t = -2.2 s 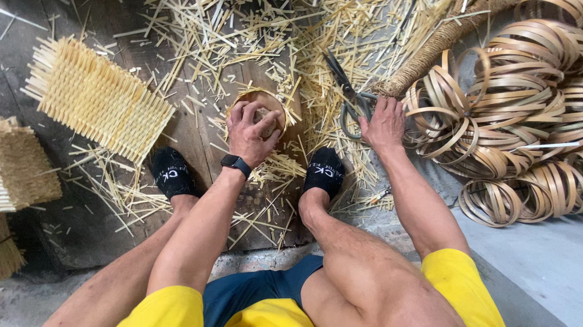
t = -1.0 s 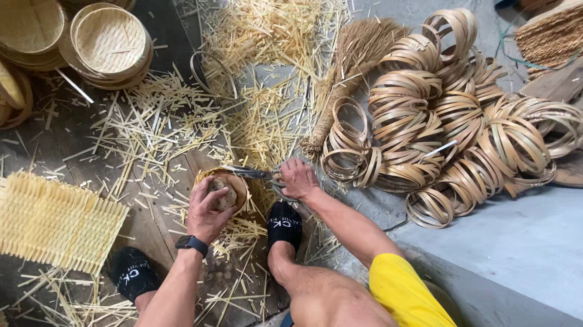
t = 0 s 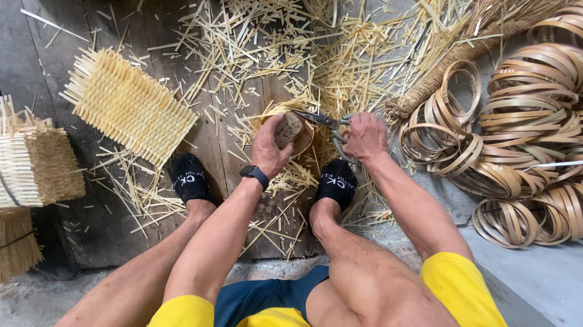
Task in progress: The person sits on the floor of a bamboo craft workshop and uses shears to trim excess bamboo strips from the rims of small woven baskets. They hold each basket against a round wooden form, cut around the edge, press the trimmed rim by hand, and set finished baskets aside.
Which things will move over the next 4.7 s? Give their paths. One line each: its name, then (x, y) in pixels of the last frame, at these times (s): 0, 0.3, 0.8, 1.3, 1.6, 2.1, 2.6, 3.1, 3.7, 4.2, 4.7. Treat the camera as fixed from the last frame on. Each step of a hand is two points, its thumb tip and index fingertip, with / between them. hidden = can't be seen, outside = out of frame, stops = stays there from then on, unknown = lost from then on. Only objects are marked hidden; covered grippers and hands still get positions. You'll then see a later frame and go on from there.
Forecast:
large metal shears: (332, 124) (342, 126) (346, 131) (334, 126) (339, 123) (329, 121) (338, 125) (338, 122) (344, 115) (371, 163) (387, 81)
left hand: (290, 143)/(281, 114) (289, 144)/(284, 114) (291, 145)/(289, 114) (289, 149)/(300, 122) (306, 150)/(303, 119) (292, 159)/(307, 137) (294, 151)/(297, 116) (283, 153)/(300, 123) (284, 157)/(303, 134) (296, 148)/(280, 112) (263, 114)/(245, 100)
right hand: (346, 132)/(356, 128) (354, 134)/(366, 129) (350, 147)/(373, 131) (347, 137)/(359, 128) (350, 133)/(365, 124) (347, 131)/(358, 124) (356, 133)/(362, 126) (353, 126)/(364, 125) (358, 122)/(372, 124) (377, 180)/(392, 172) (379, 92)/(397, 99)

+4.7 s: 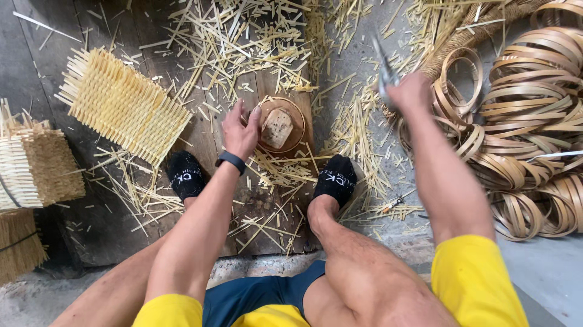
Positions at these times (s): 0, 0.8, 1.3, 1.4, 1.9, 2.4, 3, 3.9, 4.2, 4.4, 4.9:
large metal shears: (385, 73) (358, 102) stops
round wooden form with block handle: (278, 125) (293, 139) (290, 130) (291, 130) (305, 132) (321, 135) (310, 134) (290, 119) hidden hidden hidden
small round woven basket: (278, 125) (293, 138) (290, 131) (291, 131) (294, 123) (273, 135) outside hidden hidden hidden hidden
woven bamboo piece: hidden hidden hidden hidden hidden (134, 103) (134, 103) (146, 103) (284, 118) (289, 118) (271, 124)
left hand: (260, 110)/(242, 97) (280, 109)/(280, 107) (277, 148)/(280, 146) (278, 148)/(281, 146) (292, 126)/(290, 113) (259, 105)/(265, 119) (281, 95)/(284, 120) (164, 117)/(159, 102) (281, 158)/(298, 139) (289, 160)/(282, 134) (249, 130)/(236, 119)
right hand: (378, 85)/(397, 91) (311, 125)/(311, 124) (310, 137)/(314, 140) (311, 137)/(314, 140) (296, 144)/(311, 128) (334, 134)/(330, 131) (324, 133)/(317, 122) (326, 120)/(323, 118) (320, 116)/(317, 114) (311, 123)/(315, 116) (310, 122)/(320, 109)

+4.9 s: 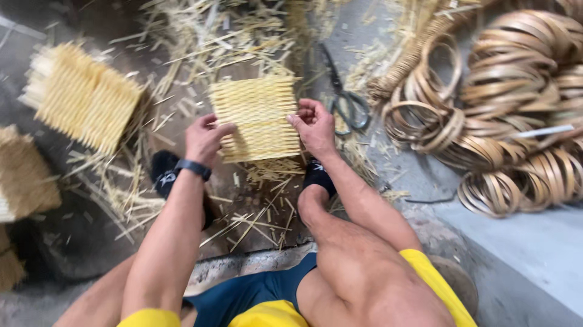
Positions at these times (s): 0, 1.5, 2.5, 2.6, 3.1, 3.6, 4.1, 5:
woven bamboo piece: (256, 118) (246, 134) stops
thin bamboo ring: hidden (314, 155) (280, 117) (276, 108) (277, 119) (274, 106) (268, 109) (274, 107)
left hand: (233, 125)/(219, 115) (260, 67)/(309, 98) (245, 68)/(252, 91) (236, 63)/(238, 84) (247, 72)/(253, 93) (245, 105)/(242, 91) (239, 108)/(236, 103) (244, 101)/(240, 100)
right hand: (295, 113)/(304, 101) (296, 117)/(299, 104) (318, 52)/(299, 89) (321, 48)/(301, 90) (308, 66)/(294, 97) (299, 97)/(303, 92) (296, 100)/(298, 97) (300, 93)/(303, 93)

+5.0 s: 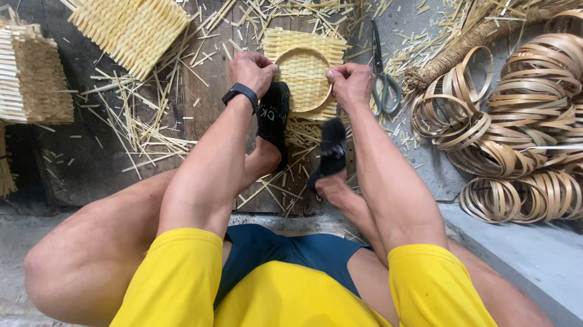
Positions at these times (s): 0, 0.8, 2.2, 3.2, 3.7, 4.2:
large metal shears: (379, 71) (379, 71) (379, 71) (366, 73) (381, 86) (357, 105)
woven bamboo piece: (302, 73) (312, 73) (299, 84) (299, 74) (300, 83) (300, 85)
thin bamboo ring: (302, 80) (306, 87) (298, 91) hidden hidden hidden
left hand: (273, 67)/(269, 65) (314, 52)/(312, 51) (276, 68)/(275, 77) (284, 105)/(287, 91) (299, 104)/(306, 65) (295, 108)/(298, 74)
right hand: (330, 72)/(333, 72) (298, 114)/(295, 128) (284, 55)/(297, 68) (359, 103)/(374, 89) (364, 107)/(367, 114) (344, 126)/(352, 136)

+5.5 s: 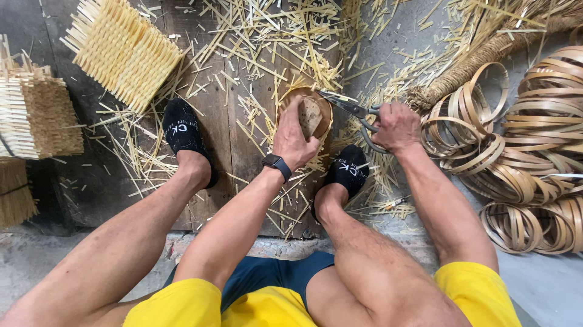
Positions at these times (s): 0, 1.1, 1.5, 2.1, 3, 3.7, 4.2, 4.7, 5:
large metal shears: (356, 110) (342, 105) (338, 102) (346, 109) (348, 105) (355, 104) (380, 87) stops
round wooden form with block handle: (306, 114) (302, 119) (302, 115) (297, 114) (297, 114) (298, 115) (302, 123) (305, 127) (299, 116)
woven bamboo piece: (304, 112) (300, 116) (300, 113) (296, 112) (297, 114) (298, 115) (301, 119) (304, 125) (298, 117)
left hand: (311, 134)/(297, 95) (299, 142)/(316, 121) (306, 133)/(301, 95) (288, 132)/(297, 99) (296, 141)/(314, 123) (290, 143)/(311, 128) (298, 104)/(299, 94) (292, 104)/(293, 98) (284, 137)/(286, 132)
right hand: (375, 119)/(385, 116) (357, 116)/(374, 111) (362, 120)/(375, 111) (367, 115)/(376, 114) (369, 113)/(375, 111) (365, 116)/(379, 120) (327, 122)/(329, 105) (330, 119)/(330, 115) (319, 128)/(321, 133)

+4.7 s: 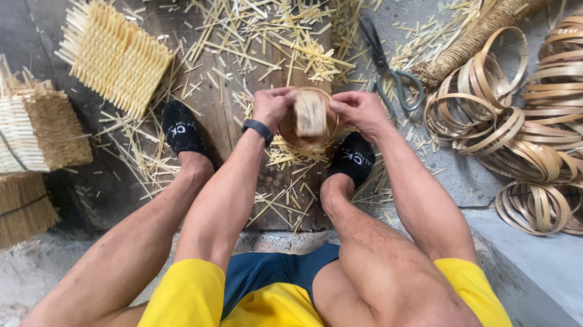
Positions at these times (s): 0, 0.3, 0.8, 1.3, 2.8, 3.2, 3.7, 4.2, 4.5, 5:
round wooden form with block handle: (309, 116) (301, 106) (304, 101) (314, 120) (346, 110) (319, 110) (305, 104) (307, 102) hidden hidden
woven bamboo piece: (308, 114) (301, 107) (301, 98) (306, 108) outside outside hidden hidden hidden hidden
woven bamboo mat: hidden hidden hidden hidden (116, 56) (116, 56) (116, 56) (116, 56) (277, 95) (298, 102)
woven bamboo mat: hidden hidden hidden hidden hidden hidden hidden hidden (208, 43) (221, 57)
left hand: (293, 94)/(294, 88) (288, 128)/(290, 123) (279, 119)/(278, 99) (307, 93)/(310, 80) outside (302, 83)/(300, 98) (187, 71)/(180, 55) (112, 57)/(114, 50) (280, 132)/(287, 122) (251, 93)/(242, 80)
right hand: (333, 106)/(334, 101) (323, 116)/(326, 121) (331, 109)/(333, 118) (302, 138)/(318, 118) (355, 112)/(350, 109) (340, 113)/(326, 107) (324, 109)/(321, 100) (342, 101)/(338, 98) (341, 98)/(335, 92) (324, 106)/(329, 98)

